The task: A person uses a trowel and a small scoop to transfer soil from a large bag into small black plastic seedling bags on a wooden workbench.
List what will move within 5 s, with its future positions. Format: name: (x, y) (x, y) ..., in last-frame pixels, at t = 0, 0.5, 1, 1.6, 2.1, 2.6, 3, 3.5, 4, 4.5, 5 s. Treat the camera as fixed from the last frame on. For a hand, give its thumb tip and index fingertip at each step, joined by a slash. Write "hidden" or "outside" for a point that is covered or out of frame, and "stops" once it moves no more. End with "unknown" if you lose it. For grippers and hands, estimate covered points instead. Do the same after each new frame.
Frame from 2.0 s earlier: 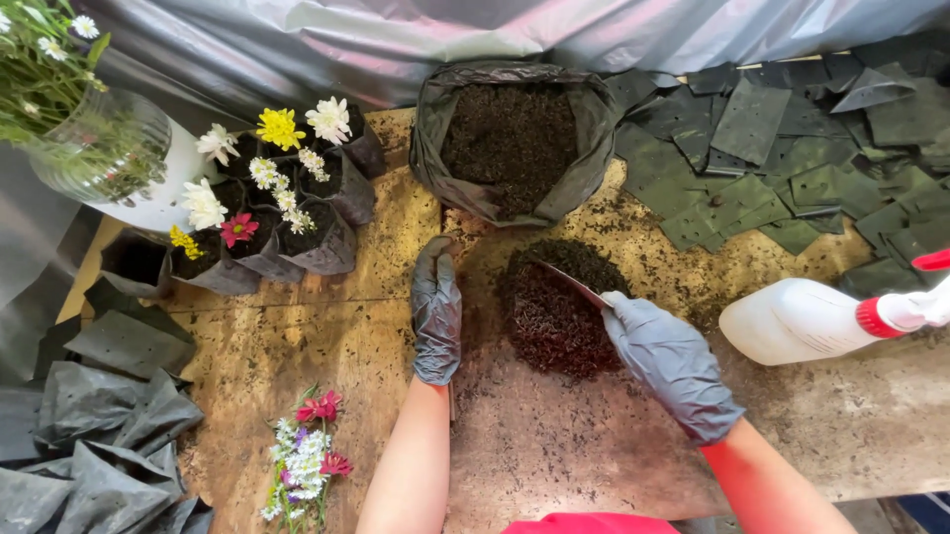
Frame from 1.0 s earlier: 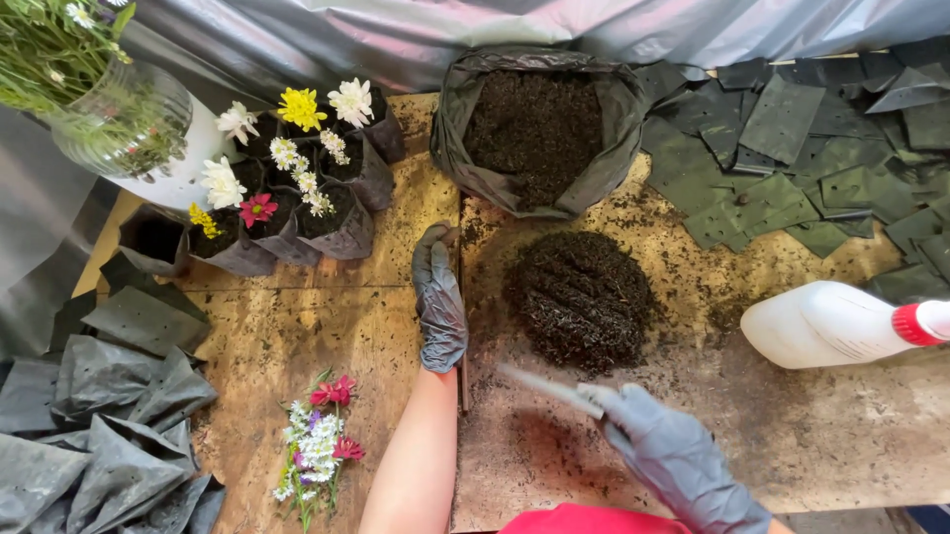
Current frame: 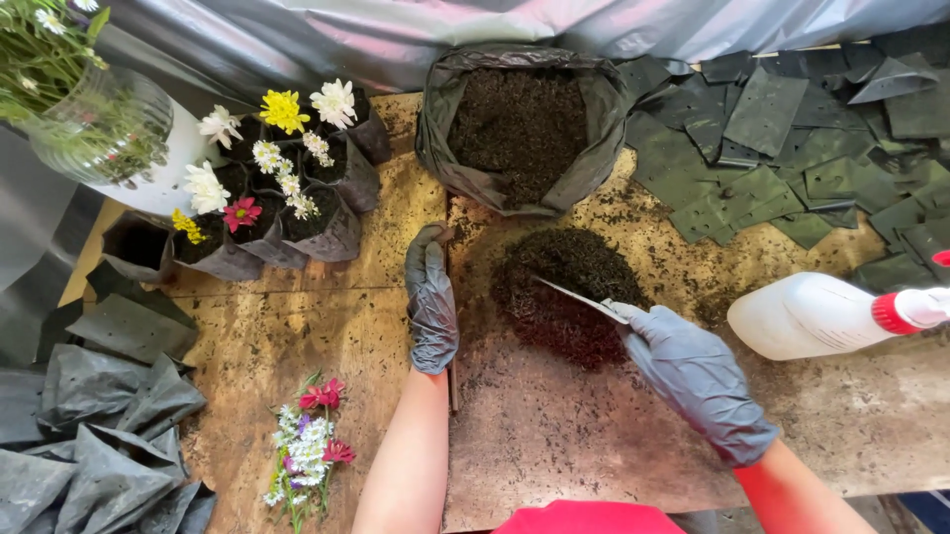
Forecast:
metal trowel with gray handle: (603, 309) (648, 275) (641, 281) (621, 256) (630, 238) (622, 210) (602, 259) (607, 307) (617, 337) (612, 325) (583, 423)
left hand: (435, 246)/(441, 226) (434, 254)/(441, 227) (435, 247)/(445, 231) (443, 244)/(452, 228) (512, 218)/(512, 195) (484, 213)/(477, 188) (456, 229)/(457, 215) (431, 245)/(431, 232) stops
right hand: (626, 332)/(617, 304) (653, 284)/(647, 263) (626, 292)/(624, 283) (646, 268)/(640, 265) (645, 248)/(639, 248) (637, 220)/(643, 220) (623, 264)/(624, 275) (645, 320)/(634, 322) (648, 360)/(621, 321) (640, 342)/(615, 312) (608, 440)/(581, 401)

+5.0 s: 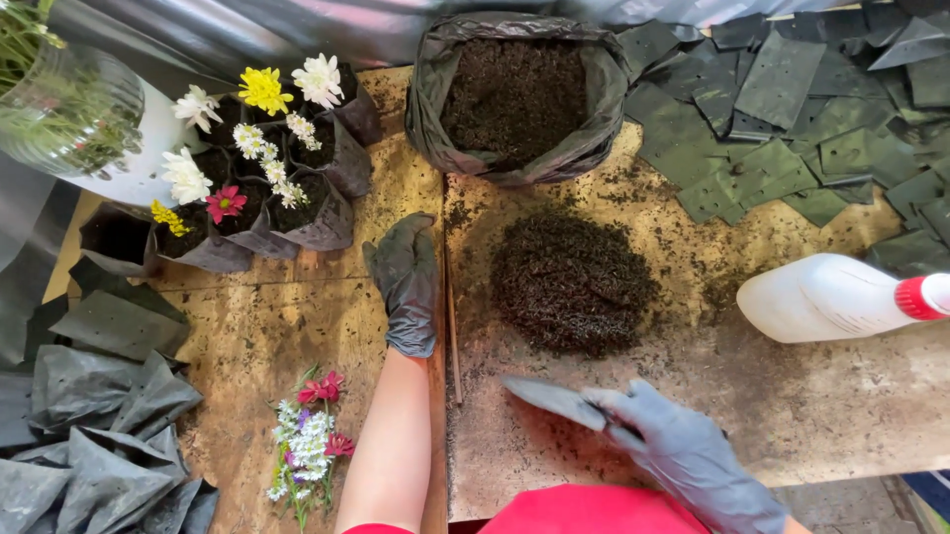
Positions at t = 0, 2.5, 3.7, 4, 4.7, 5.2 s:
metal trowel with gray handle: (586, 411) (645, 247) (645, 247) (645, 247) (645, 247) (652, 256)
small black plastic seedling bag: hidden (102, 405) (553, 238) (562, 258) (505, 256) (458, 243)
left hand: (425, 232)/(431, 223) (172, 382)/(152, 382) (530, 275)/(520, 256) (520, 228)/(513, 205) (466, 239)/(478, 213) (411, 237)/(434, 214)

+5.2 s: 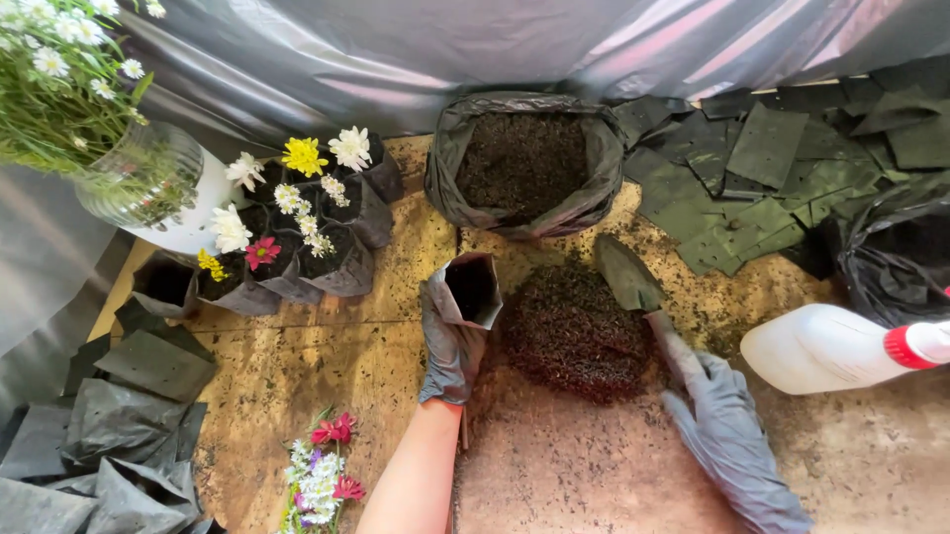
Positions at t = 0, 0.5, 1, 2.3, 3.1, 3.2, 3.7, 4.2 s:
metal trowel with gray handle: (650, 307) (661, 290) (718, 324) (690, 367) (666, 326) (647, 317) (720, 350) (686, 339)
small black plastic seedling bag: (468, 292) (470, 285) (468, 287) (487, 299) (525, 308) (530, 303) (480, 294) (491, 305)
left hand: (423, 286)/(446, 266) (425, 275)/(463, 254) (424, 277)/(457, 262) (433, 292)/(468, 272) (469, 302)/(500, 286) (471, 304)/(501, 286) (433, 302)/(470, 276) (439, 302)/(477, 281)
right hand: (666, 402)/(673, 336) (689, 352)/(691, 313) (754, 356)/(771, 342) (769, 381)/(737, 372) (766, 340)/(718, 331) (724, 341)/(694, 348) (773, 390)/(749, 379) (739, 380)/(710, 368)

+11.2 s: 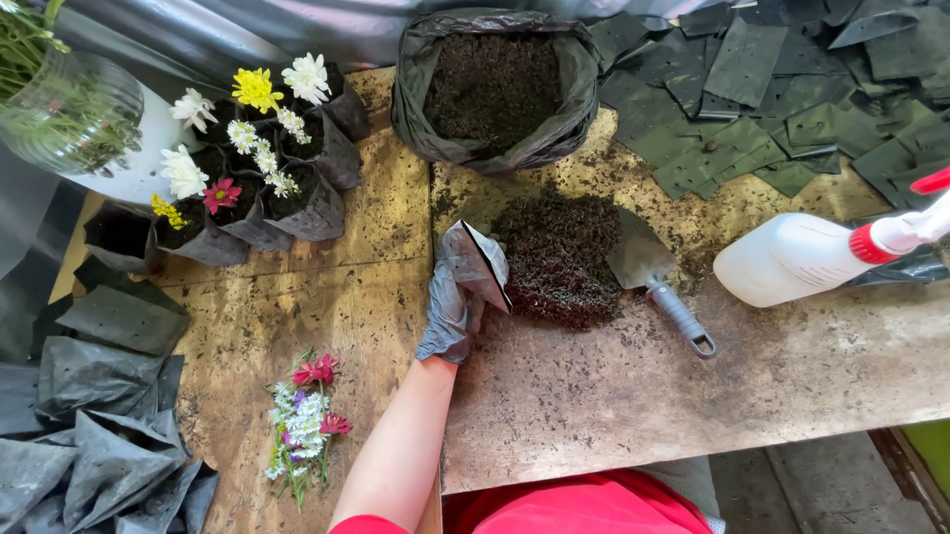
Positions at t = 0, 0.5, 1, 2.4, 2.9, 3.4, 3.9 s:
metal trowel with gray handle: (653, 279) (653, 279) (653, 279) (658, 284) (646, 263) (600, 252) (651, 276)
small black plastic seedling bag: (478, 264) (479, 267) (456, 253) (490, 246) (502, 246) (506, 241) (482, 249)
left hand: (464, 260)/(487, 248) (451, 260)/(475, 238) (409, 263)/(425, 238) (428, 248)/(449, 228) (441, 242)/(470, 229) (455, 244)/(490, 231) (450, 245)/(471, 230)

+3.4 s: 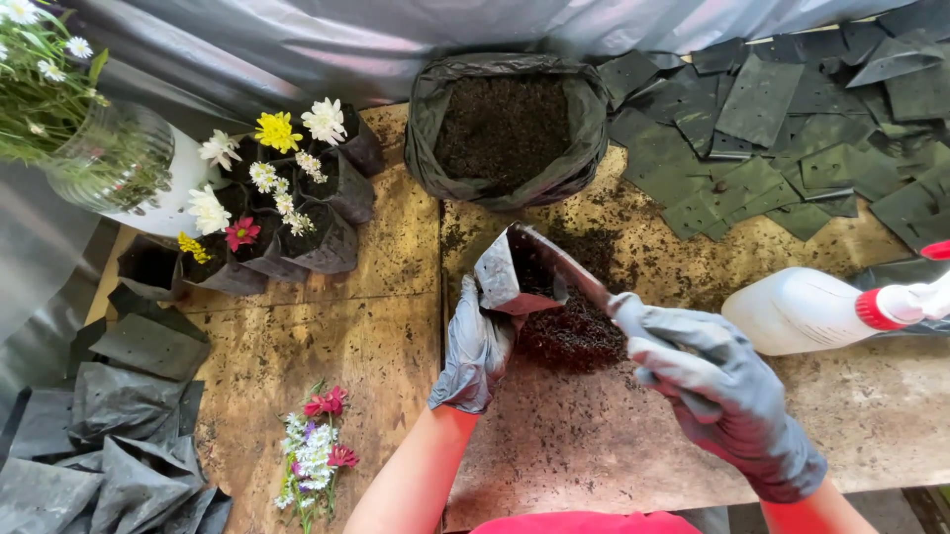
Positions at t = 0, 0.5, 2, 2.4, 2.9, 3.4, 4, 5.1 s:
metal trowel with gray handle: (606, 300) (661, 314) (638, 302) stops
small black plastic seedling bag: (517, 273) (493, 280) (554, 347) (564, 337) (560, 325) (557, 326) (563, 335) (551, 328)
thin wooden stick: hidden hidden (449, 353) (449, 353) (449, 353) (454, 313) (597, 302) (580, 326)
left hand: (466, 276)/(501, 262) (461, 277)/(482, 261) (544, 363)/(540, 322) (552, 374)/(543, 297) (498, 349)/(486, 321) (449, 347)/(451, 336) (546, 332)/(552, 285) (516, 335)/(526, 331)
right hand: (655, 368)/(647, 347) (683, 367)/(693, 340) (564, 363)/(565, 320) (609, 368)/(587, 313) (605, 360)/(596, 319) (594, 395)/(589, 366) (676, 369)/(670, 370) (599, 324)/(598, 337)

